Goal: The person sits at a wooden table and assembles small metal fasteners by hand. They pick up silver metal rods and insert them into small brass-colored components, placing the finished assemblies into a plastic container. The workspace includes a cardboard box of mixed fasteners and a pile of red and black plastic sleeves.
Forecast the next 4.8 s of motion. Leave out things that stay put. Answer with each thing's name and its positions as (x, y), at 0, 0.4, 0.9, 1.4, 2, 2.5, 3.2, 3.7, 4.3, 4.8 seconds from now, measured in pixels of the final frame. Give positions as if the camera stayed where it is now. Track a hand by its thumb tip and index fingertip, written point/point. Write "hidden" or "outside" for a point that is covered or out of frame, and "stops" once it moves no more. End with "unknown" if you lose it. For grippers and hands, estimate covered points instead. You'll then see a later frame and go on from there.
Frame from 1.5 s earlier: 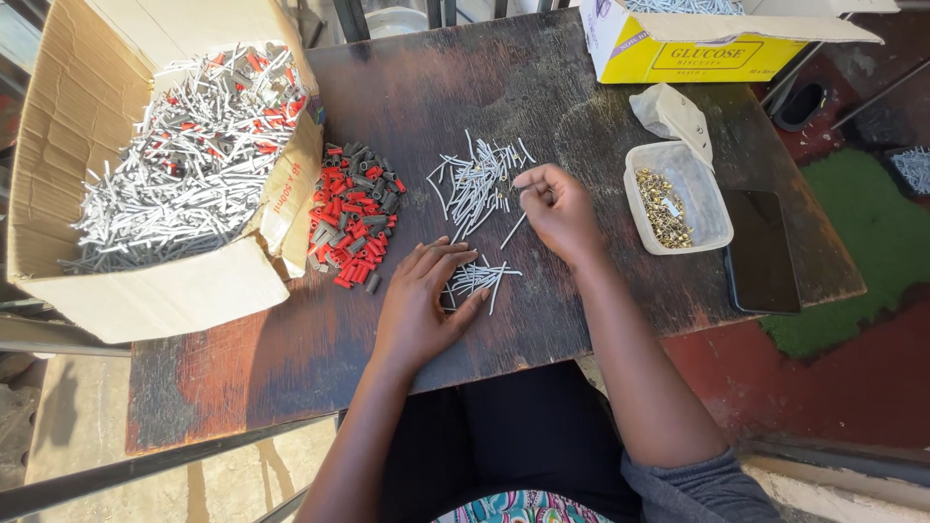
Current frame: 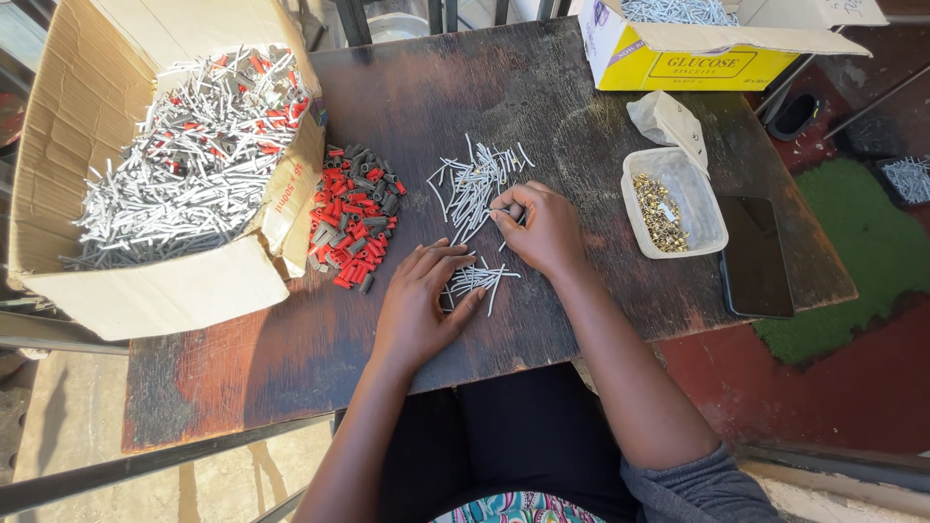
left hand: (484, 291)/(476, 259) (483, 292)/(475, 260) (483, 291)/(474, 261) (484, 291)/(475, 261) (481, 289)/(474, 261) (482, 288)/(474, 260) (482, 289)/(474, 262) (479, 290)/(473, 263) (486, 304)/(475, 262) (490, 318)/(477, 265)
right hand: (498, 215)/(497, 206) (492, 217)/(491, 214) (501, 198)/(499, 198) (511, 210)/(511, 207) (504, 216)/(503, 210) (499, 228)/(497, 224) (506, 238)/(510, 242) (494, 247)/(489, 230) (513, 234)/(511, 230) (489, 255)/(473, 245)

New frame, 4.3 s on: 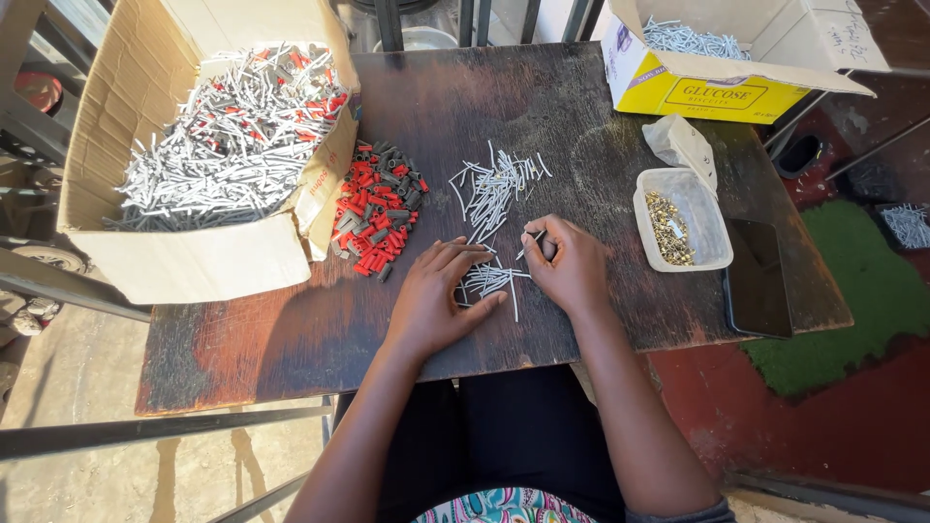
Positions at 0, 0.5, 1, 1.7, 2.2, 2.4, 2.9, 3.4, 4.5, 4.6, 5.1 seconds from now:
left hand: (501, 299)/(494, 259) (503, 313)/(495, 262) (499, 307)/(492, 263) (498, 301)/(489, 265) (527, 351)/(522, 264) (577, 368)/(564, 268) (571, 314)/(543, 262) (571, 312)/(546, 264) (592, 376)/(597, 335) (594, 377)/(596, 336) (587, 374)/(591, 327)
right hand: (530, 237)/(528, 233) (506, 254)/(491, 243) (498, 244)/(499, 240) (497, 234)/(507, 234) (554, 165)/(550, 167) (551, 170)/(548, 170) (558, 161)/(544, 174) (604, 149)/(555, 155) (605, 150)/(553, 162) (607, 151)/(556, 164) (678, 164)/(660, 179)

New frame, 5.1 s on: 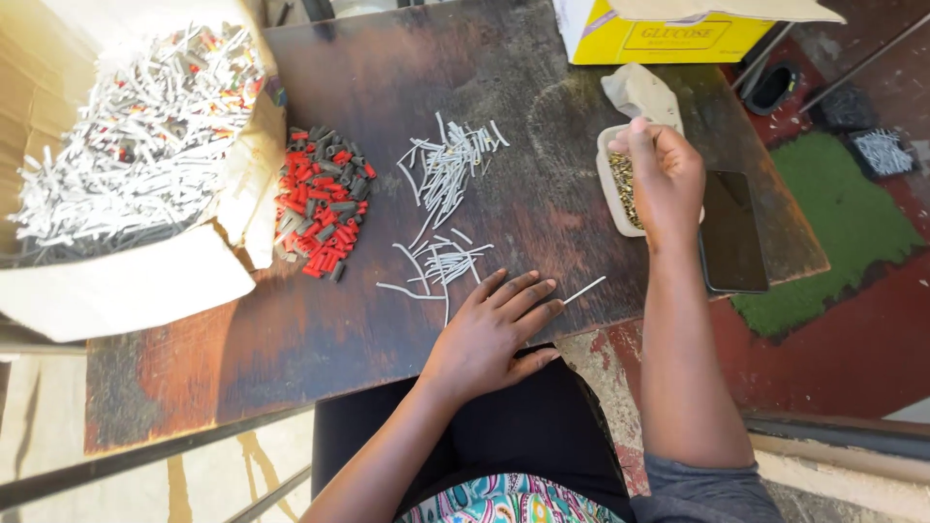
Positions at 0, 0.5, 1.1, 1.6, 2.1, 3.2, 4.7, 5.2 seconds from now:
bunch of white-grey rods: (448, 263) (448, 263) (448, 263) (426, 278) (431, 280) stops
left hand: (557, 356)/(559, 307) (548, 359)/(545, 312) (475, 360)/(437, 257) (478, 334)/(401, 242) (467, 309)/(425, 237) (472, 286)/(446, 238) (469, 291)/(451, 244) (471, 299)/(454, 250)
right hand: (636, 119)/(620, 138) (559, 288)/(553, 256) (460, 324)/(501, 254) (416, 248)/(422, 201) (443, 244)/(427, 237) (501, 213)/(484, 193) (481, 223)/(459, 204) (449, 218)/(429, 192)

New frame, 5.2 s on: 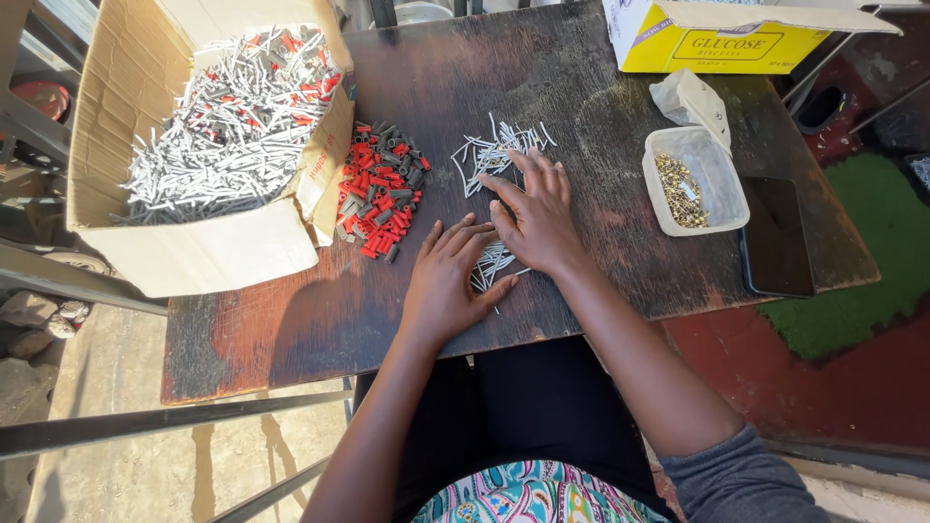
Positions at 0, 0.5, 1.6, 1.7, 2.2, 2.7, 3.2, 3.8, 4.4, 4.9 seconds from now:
bunch of white-grey rods: (494, 261) (494, 261) (494, 261) (491, 242) (493, 248) (498, 253) (499, 256) (495, 257) stops
left hand: (516, 282)/(502, 235) (514, 278)/(492, 223) (523, 260)/(478, 203) (514, 261)/(494, 222) (518, 262)/(489, 205) (516, 273)/(503, 236) (531, 319)/(506, 217) (508, 280)/(500, 229) (504, 277)/(499, 233) (516, 292)/(497, 236)
right hand: (497, 207)/(480, 182) (505, 203)/(486, 195) (542, 191)/(512, 175) (546, 190)/(517, 173) (550, 207)/(526, 198) (551, 207)/(528, 194) (542, 218)/(516, 231) (528, 219)/(516, 215) (512, 226)/(506, 215) (514, 224)/(506, 215)

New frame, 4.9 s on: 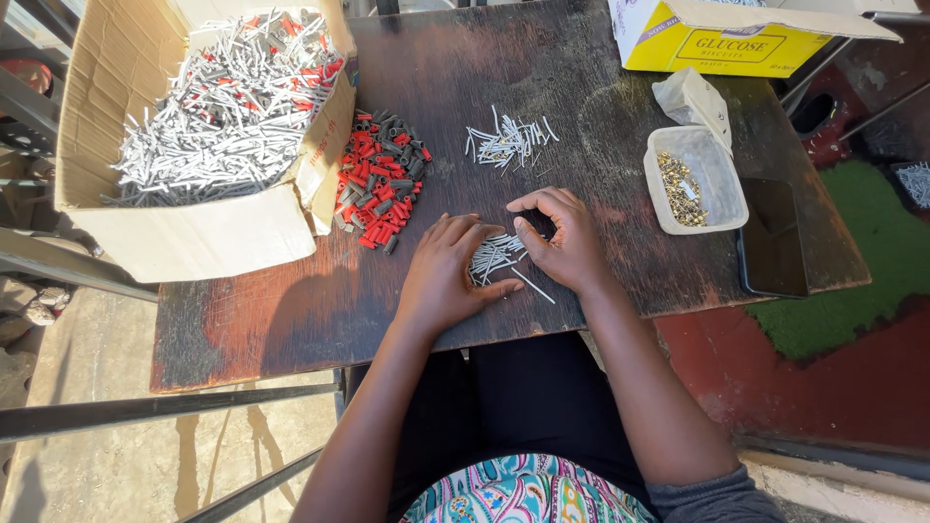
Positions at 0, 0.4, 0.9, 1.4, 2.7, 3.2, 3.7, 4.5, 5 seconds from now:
bunch of white-grey rods: (496, 254) (504, 254) (510, 258) (503, 252) (513, 239) (518, 223) (502, 232) (492, 225) (488, 228)
left hand: (518, 288)/(501, 231) (521, 286)/(507, 233) (534, 317)/(515, 236) (507, 284)/(497, 228) (524, 288)/(499, 212) (525, 252)/(507, 199) (518, 272)/(475, 211) (475, 237)/(469, 232) (472, 231)/(464, 233)
right hand: (517, 219)/(510, 210) (520, 298)/(530, 230) (526, 276)/(529, 233) (528, 255)/(525, 232) (717, 179)/(723, 172) (558, 287)/(561, 280) (538, 224)/(537, 225) (552, 215)/(532, 214) (519, 236)/(514, 230)

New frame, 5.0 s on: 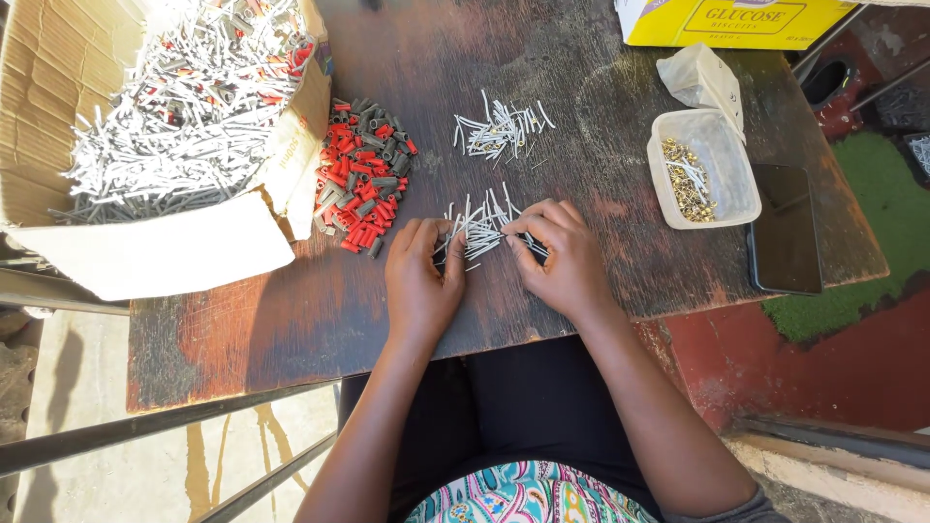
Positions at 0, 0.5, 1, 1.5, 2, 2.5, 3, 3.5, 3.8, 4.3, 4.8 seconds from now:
bunch of white-grey rods: (478, 230) (468, 231) (471, 232) (461, 228) (470, 243) (476, 236) (468, 246) (493, 231) (535, 202) (574, 200) (737, 125)
left hand: (461, 235)/(453, 237) (445, 227)/(441, 230) (443, 224)/(439, 227) (450, 228)/(445, 230) (468, 259)/(455, 230) (467, 263)/(460, 229) (464, 258)/(463, 237) (468, 263)/(460, 218) (476, 268)/(467, 223) (505, 285)/(480, 222) (510, 288)/(484, 224)
right hand: (512, 237)/(506, 231) (534, 233)/(510, 232) (505, 237)/(501, 193) (462, 251)/(462, 218) (471, 255)/(462, 225) (476, 241)/(466, 221) (480, 251)/(477, 240) (502, 216)/(494, 214) (528, 196)/(524, 189) (563, 177)/(556, 171) (729, 118)/(730, 110)

